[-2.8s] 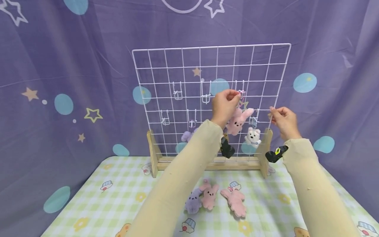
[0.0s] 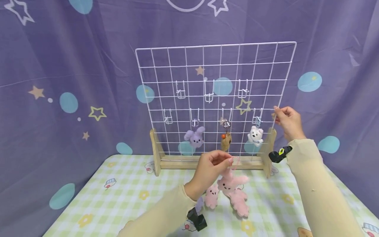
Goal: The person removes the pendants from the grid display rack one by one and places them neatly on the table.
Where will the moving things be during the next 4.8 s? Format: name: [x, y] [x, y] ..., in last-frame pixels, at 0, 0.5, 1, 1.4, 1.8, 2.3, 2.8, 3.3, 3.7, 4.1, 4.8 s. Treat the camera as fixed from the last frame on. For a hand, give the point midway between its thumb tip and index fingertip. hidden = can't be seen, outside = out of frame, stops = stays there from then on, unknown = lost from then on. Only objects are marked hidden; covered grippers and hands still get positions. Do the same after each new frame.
pink plush bunny keychain: [228, 184] [225, 203] [223, 204] [224, 202] [223, 200] stops
left hand: [229, 160] [225, 181] [224, 182] [224, 177] [224, 173] [218, 170] [211, 166] [196, 152] [188, 138] [189, 131] [187, 125]

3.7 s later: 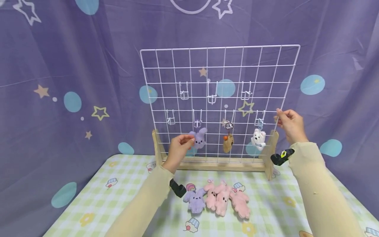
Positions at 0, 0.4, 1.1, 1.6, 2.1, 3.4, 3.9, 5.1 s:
purple plush bunny keychain: [199, 139] [199, 139] [199, 139] [200, 139] [200, 139] [199, 139] [200, 141] [196, 194]
left hand: [190, 139] [191, 132] [189, 125] [190, 124] [190, 124] [190, 125] [189, 125] [185, 179]

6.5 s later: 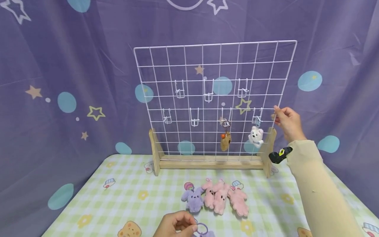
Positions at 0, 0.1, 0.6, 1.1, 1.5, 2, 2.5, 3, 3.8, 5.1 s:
purple plush bunny keychain: [207, 234] [202, 233] [200, 228] stops
left hand: [192, 225] [191, 220] [190, 210] [185, 203] [186, 191] [195, 174] [205, 158] [209, 147] [216, 131] [220, 125]

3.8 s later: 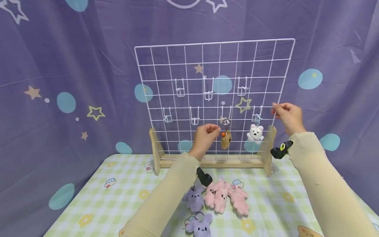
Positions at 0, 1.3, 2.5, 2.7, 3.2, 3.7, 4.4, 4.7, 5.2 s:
brown plush capybara keychain: [226, 140] [225, 139] [229, 143] [231, 152] [233, 180] [233, 203] [236, 230] [233, 233] [231, 231]
left hand: [216, 129] [220, 123] [225, 126] [226, 133] [228, 159] [229, 184] [230, 214] [229, 223] [227, 217]

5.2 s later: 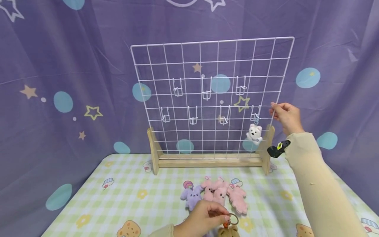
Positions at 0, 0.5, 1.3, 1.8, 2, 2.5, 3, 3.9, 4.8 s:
left hand: [225, 217] [219, 207] [212, 203] [217, 185] [223, 177] [235, 150] [239, 138] [247, 125] [252, 121]

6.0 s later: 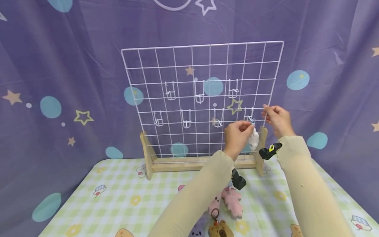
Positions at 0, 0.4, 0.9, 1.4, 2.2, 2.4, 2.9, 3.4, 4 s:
white plush bear keychain: [253, 139] [254, 148] [248, 171] [239, 201] [240, 233] [242, 233] [248, 231] [251, 229] [248, 223]
left hand: [249, 125] [251, 134] [245, 158] [238, 185] [236, 222] [239, 222] [243, 220] [248, 215] [239, 208]

